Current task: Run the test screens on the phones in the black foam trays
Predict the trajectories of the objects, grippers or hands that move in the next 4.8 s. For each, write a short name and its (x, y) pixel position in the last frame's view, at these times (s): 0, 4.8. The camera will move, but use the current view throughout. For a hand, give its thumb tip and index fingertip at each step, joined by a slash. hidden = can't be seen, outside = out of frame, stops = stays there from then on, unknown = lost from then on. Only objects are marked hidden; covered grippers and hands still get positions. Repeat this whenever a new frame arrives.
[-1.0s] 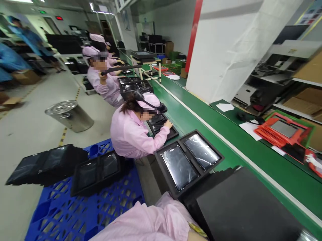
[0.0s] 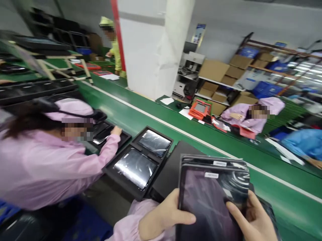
gray tablet in protective film: (214, 204) (174, 175)
gray tablet in protective film: (214, 194) (217, 205)
left hand: (197, 223)/(198, 197) (164, 170)/(160, 162)

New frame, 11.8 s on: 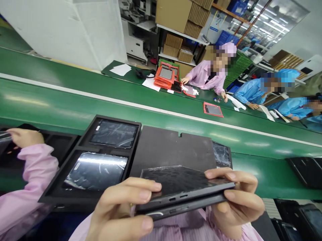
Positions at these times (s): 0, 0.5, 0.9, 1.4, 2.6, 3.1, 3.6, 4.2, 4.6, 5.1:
gray tablet in protective film: (184, 204) (193, 194) (189, 186) (200, 187) (148, 191) (152, 187) (158, 178) (167, 171) (162, 186) (173, 192)
gray tablet in protective film: (184, 187) (191, 179) (188, 174) (198, 174) (147, 180) (152, 176) (157, 171) (166, 165) (161, 174) (172, 178)
left hand: (146, 207)/(150, 225) (147, 212)/(148, 210) (152, 187)/(148, 169) (143, 176)/(150, 172) (123, 199)/(115, 189) (121, 198)/(117, 185) (122, 193)/(121, 178) (123, 180)/(127, 180) (127, 180)/(135, 173) (149, 183)/(149, 174)
right hand: (217, 200)/(219, 191) (218, 188)/(228, 188) (218, 183)/(232, 176) (212, 177)/(218, 162) (198, 170)/(188, 159) (199, 167)/(189, 160) (150, 197)/(156, 164) (131, 178)/(147, 169) (167, 174)/(173, 168) (201, 168)/(200, 169)

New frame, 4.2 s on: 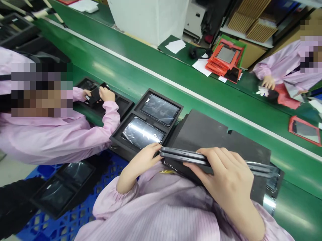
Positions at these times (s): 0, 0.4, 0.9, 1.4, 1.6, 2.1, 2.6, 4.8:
gray tablet in protective film: (214, 166) (210, 177) (229, 192) (247, 214) (246, 212) (255, 204) (303, 204) (244, 220)
gray tablet in protective film: (214, 159) (212, 166) (233, 178) (248, 191) (247, 190) (249, 184) (293, 188) (255, 202)
left hand: (164, 152)/(166, 154) (172, 155)/(178, 152) (199, 169)/(200, 160) (206, 182)/(202, 174) (210, 182)/(203, 174) (208, 170)/(206, 167) (223, 171)/(223, 165) (218, 167)/(204, 163)
right hand: (187, 156)/(199, 154) (227, 171)/(234, 168) (287, 189)/(274, 187) (310, 204)/(283, 196) (304, 206)/(280, 194) (317, 204)/(279, 185) (291, 184)/(295, 184) unknown

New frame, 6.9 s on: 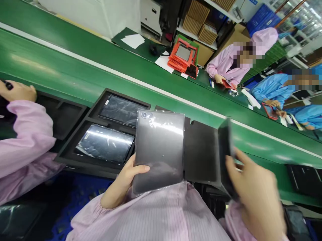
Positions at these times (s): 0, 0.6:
gray tablet in protective film: (160, 151) (168, 150)
gray tablet in protective film: (227, 157) (203, 145)
right hand: (213, 156)/(211, 150) (187, 143)/(185, 148)

